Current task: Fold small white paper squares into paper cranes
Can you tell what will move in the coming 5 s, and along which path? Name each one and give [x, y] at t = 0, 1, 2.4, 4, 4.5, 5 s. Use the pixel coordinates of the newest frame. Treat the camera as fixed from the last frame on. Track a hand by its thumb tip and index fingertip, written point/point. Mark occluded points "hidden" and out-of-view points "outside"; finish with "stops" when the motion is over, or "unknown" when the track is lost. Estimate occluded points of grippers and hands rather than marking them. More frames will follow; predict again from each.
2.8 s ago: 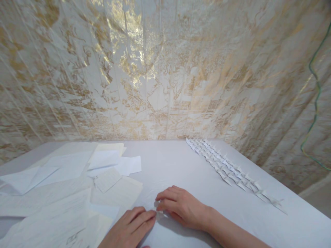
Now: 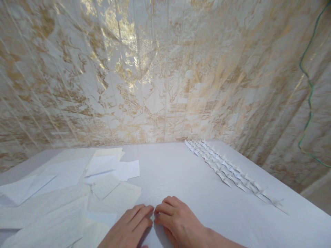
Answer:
small folded white paper: [153, 217] [150, 222] [149, 224] [147, 222] [148, 218] [147, 209]
left hand: [142, 239]/[154, 226] [146, 220]/[145, 227] [143, 221]/[141, 222] [134, 242]/[141, 230] unknown
right hand: [161, 224]/[155, 227] [160, 236]/[152, 238] [162, 231]/[151, 235] [154, 230]/[146, 219] [154, 223]/[142, 217] [147, 210]/[146, 210]

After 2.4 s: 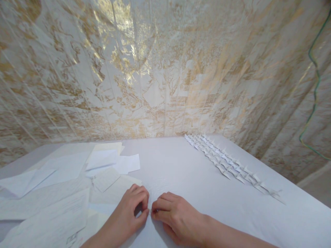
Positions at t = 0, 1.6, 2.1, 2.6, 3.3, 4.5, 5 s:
small folded white paper: [150, 214] [148, 213] [148, 208] [148, 200] [150, 197] [111, 132] [123, 132]
left hand: [143, 211]/[142, 212] [135, 231]/[142, 220] unknown
right hand: [162, 221]/[152, 224] [155, 220]/[147, 210] [154, 213]/[143, 208] [147, 201]/[146, 202] [146, 198]/[151, 198] [125, 241]/[115, 220] outside/[121, 208]

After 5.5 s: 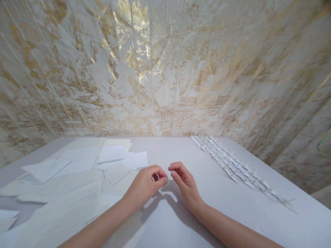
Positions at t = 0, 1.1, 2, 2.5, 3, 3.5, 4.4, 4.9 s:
small folded white paper: [165, 183] [163, 192] [162, 187] [160, 191] stops
left hand: [167, 179]/[166, 184] [160, 190]/[159, 195] [158, 186]/[160, 186] [155, 197]/[160, 195] [155, 191]/[157, 196] [157, 192]/[158, 197] [156, 188]/[160, 192] [157, 187]/[160, 190]
right hand: [172, 171]/[170, 172] [166, 186]/[165, 188] [166, 186]/[166, 182] [168, 194]/[161, 195] [166, 189]/[158, 190] [166, 190]/[161, 193] stops

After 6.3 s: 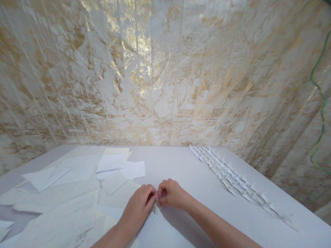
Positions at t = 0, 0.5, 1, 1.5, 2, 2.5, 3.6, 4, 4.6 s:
small folded white paper: [156, 205] [156, 195] [155, 195] [154, 198] [154, 200] [156, 198] stops
left hand: [156, 196]/[156, 201] [153, 186]/[150, 183] [162, 193]/[161, 196] [166, 195]/[162, 198] [165, 202]/[162, 201] [162, 194]/[161, 200] [161, 191]/[163, 198] [164, 193]/[163, 198] [162, 191]/[157, 196]
right hand: [158, 204]/[158, 201] [161, 190]/[160, 194] [159, 193]/[159, 199] [158, 194]/[159, 200] [161, 198]/[153, 204] [159, 191]/[157, 191] [159, 185]/[164, 192] [159, 183]/[164, 192] [160, 185]/[163, 195]

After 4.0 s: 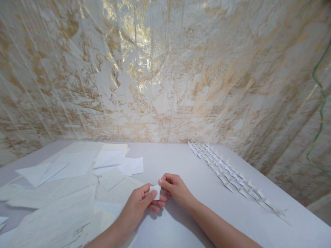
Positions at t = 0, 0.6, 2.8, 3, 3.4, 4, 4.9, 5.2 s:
small folded white paper: [155, 192] [156, 192] [153, 210] [152, 210] [151, 214] [151, 212] [149, 202] [151, 196]
left hand: [162, 189]/[162, 194] [160, 188]/[155, 192] [148, 205]/[151, 210] [149, 204]/[151, 211] [146, 208]/[150, 213] [151, 201]/[149, 211] [150, 192]/[148, 191] [157, 195]/[157, 201]
right hand: [157, 180]/[162, 188] [158, 181]/[161, 191] [157, 207]/[154, 208] [155, 209]/[153, 208] [152, 215]/[151, 208] [154, 212]/[151, 208] [150, 199]/[154, 199] [153, 196]/[152, 196]

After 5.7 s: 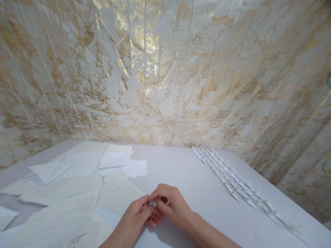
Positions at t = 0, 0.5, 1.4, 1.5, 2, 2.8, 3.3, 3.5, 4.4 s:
small folded white paper: [154, 204] [153, 200] [155, 199] [155, 200] [151, 203] [151, 199] [152, 199] [153, 199] [152, 197]
left hand: [160, 202]/[161, 206] [158, 197]/[159, 209] [157, 197]/[156, 211] [156, 197]/[155, 212] [159, 202]/[155, 213] [155, 195]/[152, 200] [154, 194]/[152, 200] [153, 193]/[151, 199] [150, 193]/[151, 192]
right hand: [158, 201]/[149, 205] [152, 197]/[150, 197] [157, 187]/[157, 186] [158, 186]/[157, 189] [151, 195]/[159, 203] [152, 195]/[155, 196] [152, 199]/[152, 200] [151, 202]/[149, 198] [155, 194]/[154, 198]

